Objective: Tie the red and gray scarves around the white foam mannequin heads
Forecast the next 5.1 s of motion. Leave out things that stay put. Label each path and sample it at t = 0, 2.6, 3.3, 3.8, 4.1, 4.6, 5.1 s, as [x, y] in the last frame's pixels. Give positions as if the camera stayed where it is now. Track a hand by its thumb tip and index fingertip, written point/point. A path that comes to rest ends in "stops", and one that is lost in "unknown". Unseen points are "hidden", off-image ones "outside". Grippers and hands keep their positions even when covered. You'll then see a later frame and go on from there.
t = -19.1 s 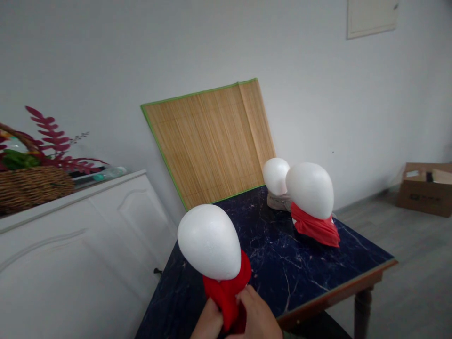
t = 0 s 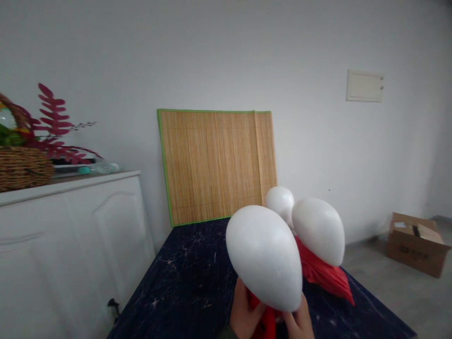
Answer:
white foam mannequin head: [264, 258] [176, 238] [186, 234] [177, 234] [181, 233] stops
dark red knit scarf: [265, 320] [230, 293] [229, 282] [230, 284] [229, 285] [226, 273] [227, 262]
left hand: [264, 300]/[250, 272] [177, 260]/[183, 262] [177, 255]/[175, 261] [178, 258]/[166, 257] [216, 283]/[218, 279] [233, 257]/[230, 250] [230, 251]/[230, 248]
right hand: [282, 306]/[286, 287] [247, 279]/[248, 265] [236, 310]/[240, 276] [236, 306]/[240, 276] [231, 323]/[235, 277] [223, 308]/[225, 283] unknown

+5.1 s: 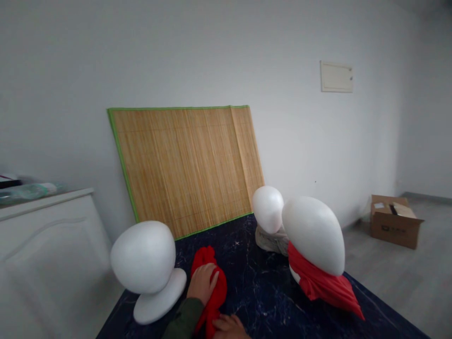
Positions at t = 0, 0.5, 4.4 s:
dark red knit scarf: [212, 290] [209, 305] [199, 311]
light red fabric scarf: [323, 283] [323, 283] [354, 288]
left hand: [217, 273]/[217, 267] [202, 324]/[205, 317] [334, 279]/[299, 250]

